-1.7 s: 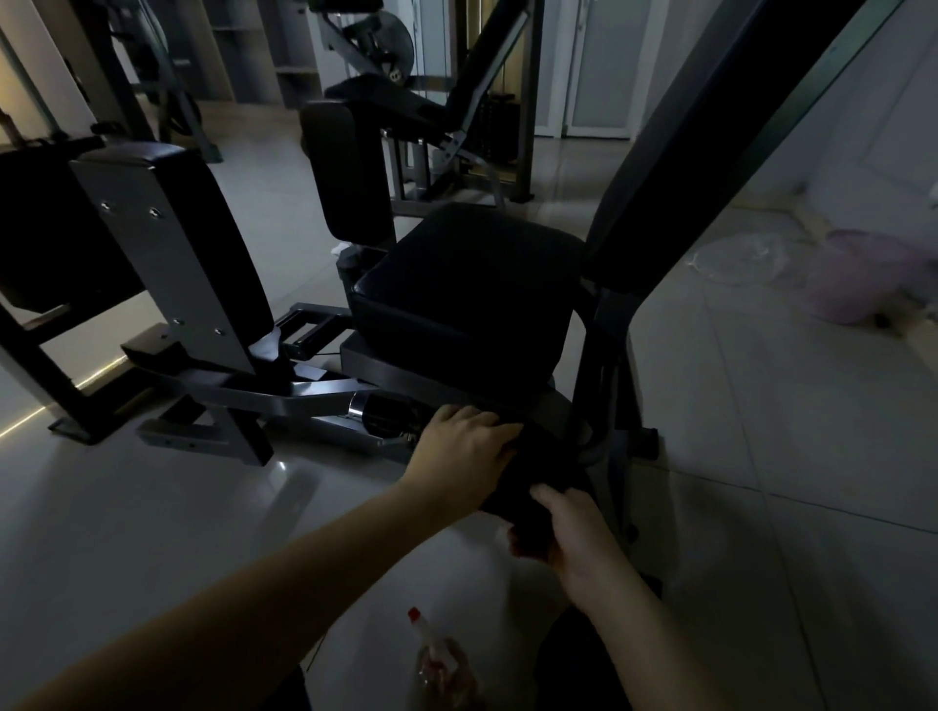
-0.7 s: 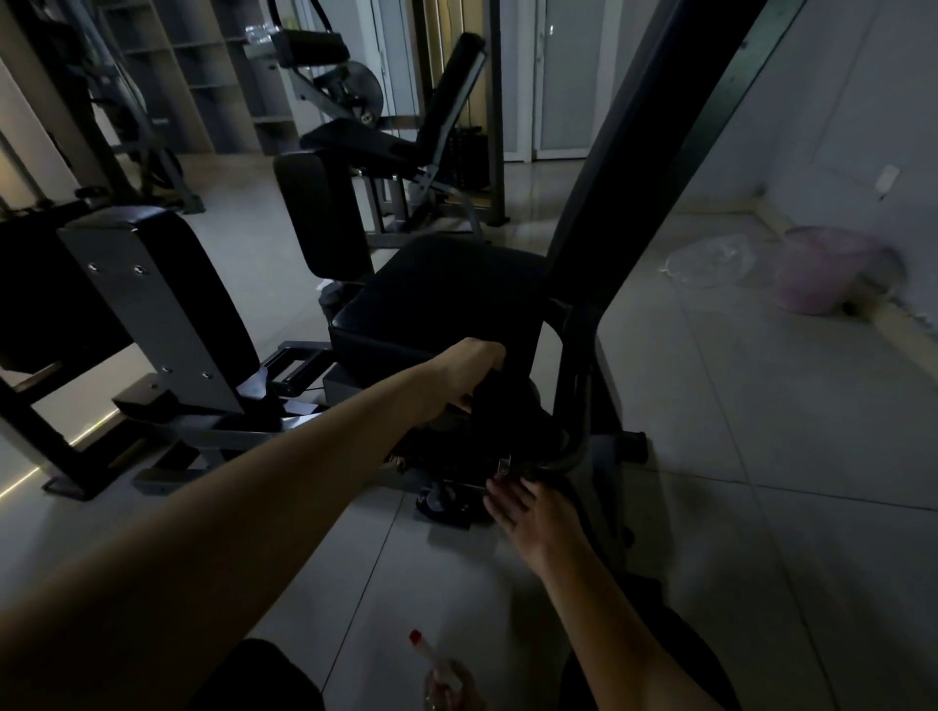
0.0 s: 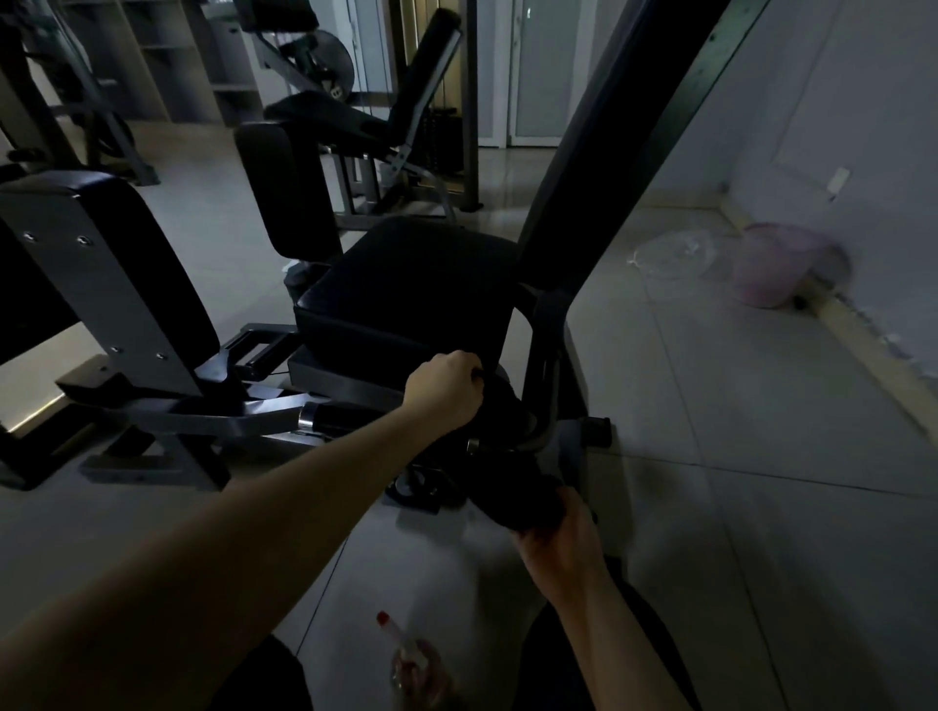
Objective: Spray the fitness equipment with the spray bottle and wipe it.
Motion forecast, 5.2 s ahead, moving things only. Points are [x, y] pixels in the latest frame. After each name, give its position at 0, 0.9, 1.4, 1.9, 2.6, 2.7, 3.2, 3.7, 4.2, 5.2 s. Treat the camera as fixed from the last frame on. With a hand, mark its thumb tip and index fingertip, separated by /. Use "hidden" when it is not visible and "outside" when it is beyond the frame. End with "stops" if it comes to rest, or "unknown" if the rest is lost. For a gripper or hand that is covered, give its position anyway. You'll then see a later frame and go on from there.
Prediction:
black cleaning cloth: [506, 466] [559, 439] [590, 425] [553, 410] [544, 430] [532, 442] [551, 392] [517, 440] [544, 375] [534, 376]
left hand: [475, 374]/[478, 378] [535, 343]/[534, 358] [510, 367]/[513, 384] [536, 386]/[540, 383] [444, 410]/[432, 424] [444, 407]/[432, 423] [442, 411]/[431, 427] stops
right hand: [549, 484]/[525, 471] [611, 424]/[596, 428] [638, 378]/[639, 373] [572, 378]/[570, 377] [531, 419]/[553, 427] [509, 432]/[531, 441] [541, 388]/[559, 393] [493, 434]/[525, 444] [540, 376]/[573, 365] [534, 383]/[558, 358]

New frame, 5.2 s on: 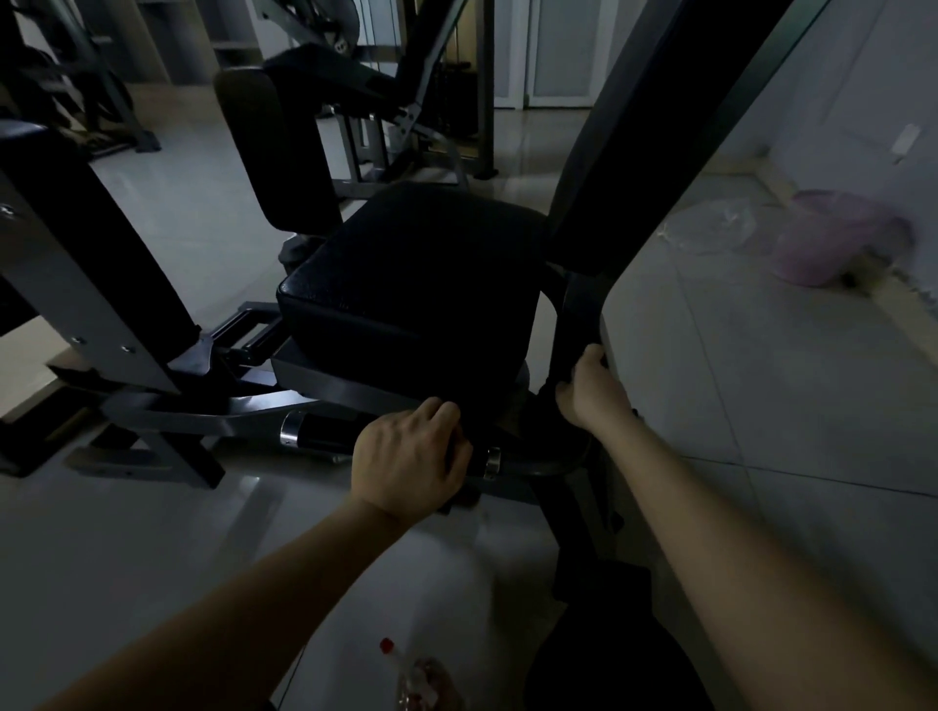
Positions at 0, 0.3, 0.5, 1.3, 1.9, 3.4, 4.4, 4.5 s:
black cleaning cloth: [563, 374] [564, 369] [571, 389] [579, 437] [457, 482] [483, 475] [537, 464] [503, 500]
left hand: [461, 428]/[444, 441] [461, 431]/[443, 440] [462, 432]/[445, 440] [463, 433]/[445, 439] [444, 419]/[441, 439] [460, 449]/[448, 442] [510, 446]/[496, 432] [487, 462]/[478, 438]
right hand: [563, 384]/[592, 353] [576, 348]/[585, 339] [565, 398]/[581, 383] [568, 444]/[593, 433] [462, 469]/[456, 458] [497, 449]/[529, 489] [568, 415]/[594, 452] [537, 460]/[559, 497]

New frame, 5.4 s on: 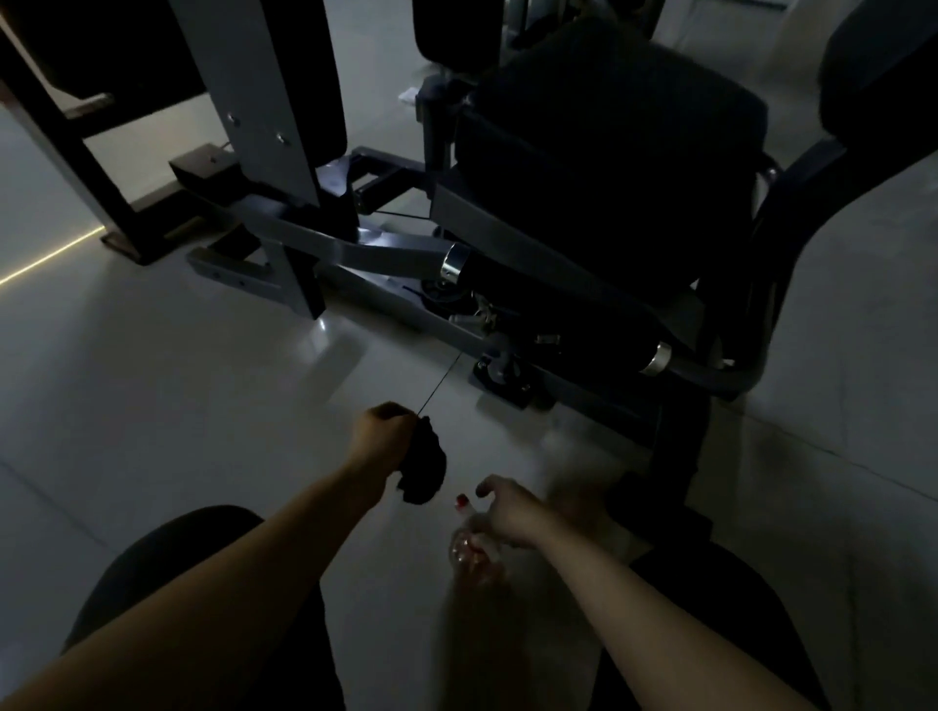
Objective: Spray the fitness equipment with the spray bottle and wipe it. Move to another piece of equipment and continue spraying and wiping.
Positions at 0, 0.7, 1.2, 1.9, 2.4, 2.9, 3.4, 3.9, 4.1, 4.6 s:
black cleaning cloth: [421, 460] [438, 505] hidden hidden hidden outside outside outside outside [808, 23]
clear spray bottle with red nozzle: [472, 544] [515, 517] hidden hidden hidden outside outside outside outside outside
left hand: [403, 430]/[418, 436] [480, 412]/[469, 459] unknown
right hand: [467, 522]/[476, 493] [508, 498]/[520, 509] unknown

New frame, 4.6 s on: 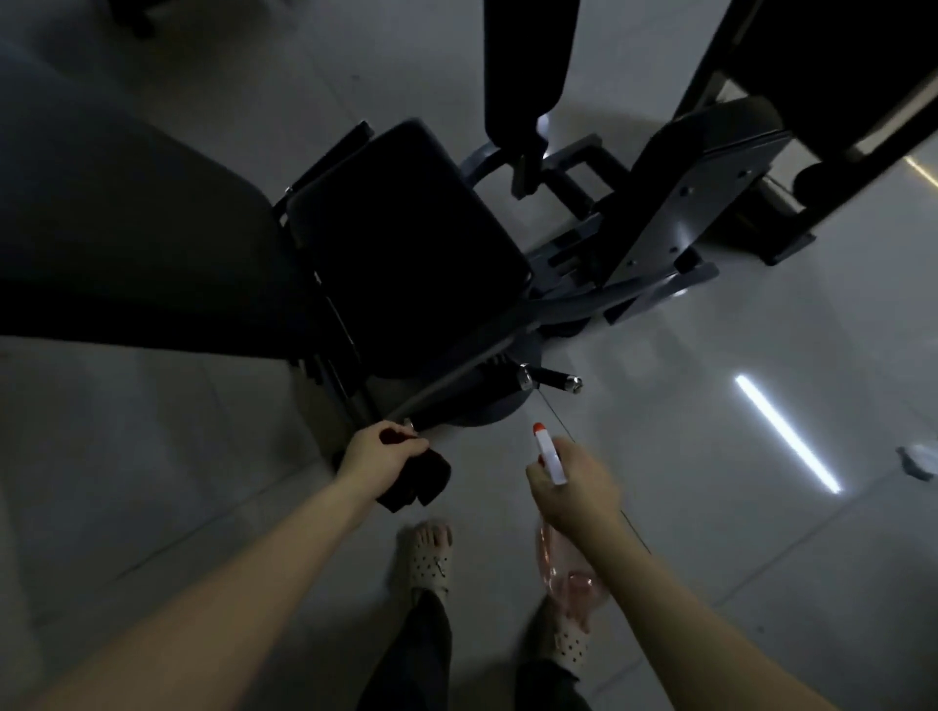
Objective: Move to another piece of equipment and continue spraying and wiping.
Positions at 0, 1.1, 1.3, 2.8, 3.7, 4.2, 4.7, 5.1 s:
black cleaning cloth: [416, 478] [358, 495] [357, 490] [451, 478] [474, 427] [468, 485] [454, 479] [454, 487]
clear spray bottle with red nozzle: [564, 540] [449, 524] [432, 510] [525, 474] [535, 479] [507, 477] [491, 478] [497, 484]
left hand: [426, 439]/[421, 440] [359, 470]/[363, 460] [362, 466]/[364, 457] [451, 441]/[449, 448] [482, 423]/[463, 393] [470, 459]/[458, 447] [440, 479]/[441, 462] [443, 467]/[441, 467]
right hand: [539, 462]/[548, 473] [401, 510]/[405, 509] [393, 505]/[395, 497] [514, 467]/[515, 467] [529, 446]/[527, 452] [489, 465]/[497, 451] [487, 471]/[489, 457] [493, 485]/[499, 466]

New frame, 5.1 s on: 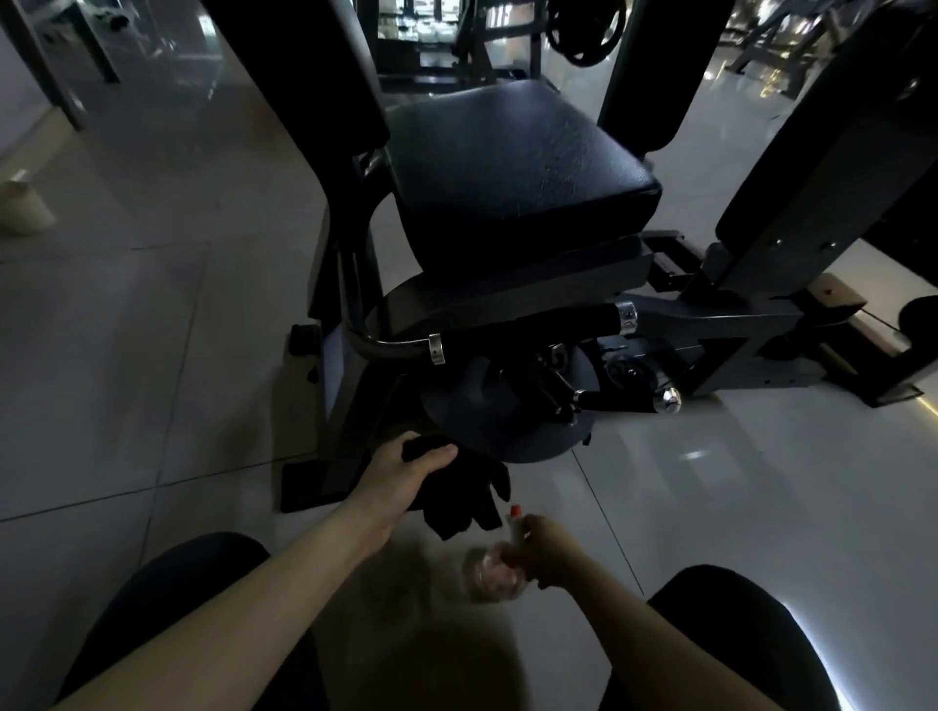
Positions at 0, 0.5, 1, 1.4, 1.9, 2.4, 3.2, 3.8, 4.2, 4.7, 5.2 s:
black cleaning cloth: [462, 488] [570, 434] [698, 395] [618, 313] [595, 329] [596, 327] [602, 333] [607, 319] [613, 328] [625, 310] [615, 356]
left hand: [455, 446]/[450, 450] [574, 391]/[575, 392] [583, 357]/[556, 303] [553, 345]/[562, 308] [579, 340]/[565, 310] [554, 332]/[553, 333] [553, 328]/[555, 331] [548, 317]/[557, 324] [558, 327]/[556, 329] [545, 323]/[553, 329] [545, 322]/[555, 322]
right hand: [502, 549]/[515, 528] [603, 412]/[567, 417] [746, 367]/[710, 378] [613, 301]/[618, 284] [607, 287]/[605, 312] [606, 286]/[606, 307] [608, 290]/[603, 313] [607, 320]/[616, 291] [600, 299]/[594, 321] [614, 306]/[635, 278] [620, 289]/[610, 327]

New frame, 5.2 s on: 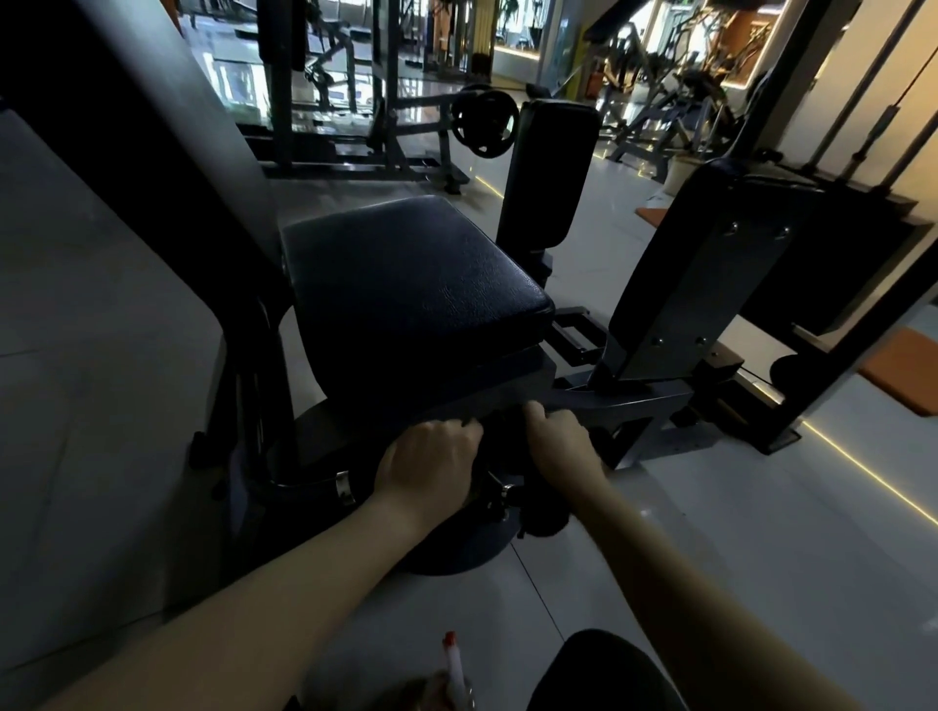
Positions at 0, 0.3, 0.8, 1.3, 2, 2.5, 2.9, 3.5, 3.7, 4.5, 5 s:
black cleaning cloth: [531, 469] [518, 473] [562, 474] [533, 459] [532, 493] [522, 449] [525, 453] [519, 501] [522, 461] [520, 505] [510, 451]
left hand: [459, 442]/[470, 440] [465, 454]/[469, 453] [491, 453]/[471, 444] [489, 471]/[479, 445] [509, 470]/[500, 428] [475, 423]/[471, 430] [533, 475]/[498, 424] [513, 460]/[511, 459] [506, 436]/[500, 429] [503, 464]/[503, 457] [508, 447]/[501, 444]
right hand: [528, 401]/[523, 439] [529, 413]/[516, 447] [581, 401]/[562, 439] [550, 363]/[536, 375] [518, 407]/[502, 415] [545, 382]/[533, 383] [507, 414]/[514, 412] [533, 438]/[545, 456] [526, 434]/[530, 440] [527, 419]/[525, 422] [526, 406]/[525, 429]

